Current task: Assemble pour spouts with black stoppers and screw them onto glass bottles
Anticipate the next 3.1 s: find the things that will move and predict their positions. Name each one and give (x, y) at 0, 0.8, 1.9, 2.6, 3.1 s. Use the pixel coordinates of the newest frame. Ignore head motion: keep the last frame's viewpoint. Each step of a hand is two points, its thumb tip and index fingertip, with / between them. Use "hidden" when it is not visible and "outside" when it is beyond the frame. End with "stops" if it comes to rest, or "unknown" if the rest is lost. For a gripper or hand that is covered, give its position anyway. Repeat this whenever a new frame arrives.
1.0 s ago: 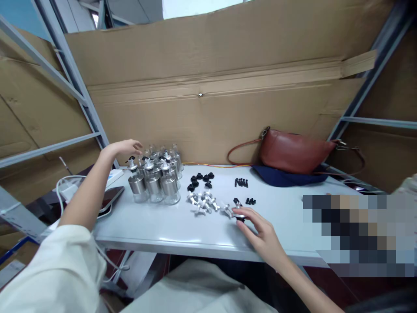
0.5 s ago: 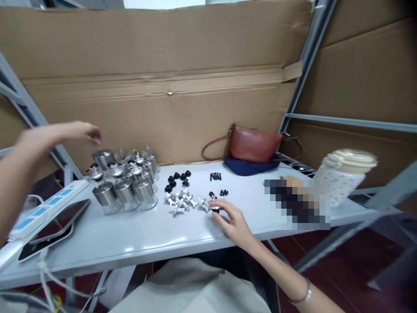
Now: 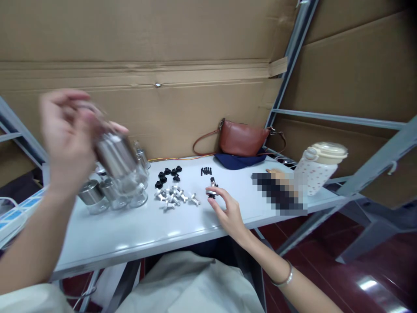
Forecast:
glass bottle with steel sleeve: (120, 160) (191, 212) stops
pour spout with black stopper: (212, 190) (191, 179) (192, 180) (190, 181) (190, 184)
left hand: (89, 114)/(83, 101) (194, 195)/(192, 175) (194, 196)/(193, 181) (190, 196)/(190, 182) (189, 195)/(191, 188)
right hand: (210, 199)/(208, 191) (193, 185)/(191, 179) (214, 186)/(213, 170) (195, 193)/(187, 181) (195, 191)/(191, 190)

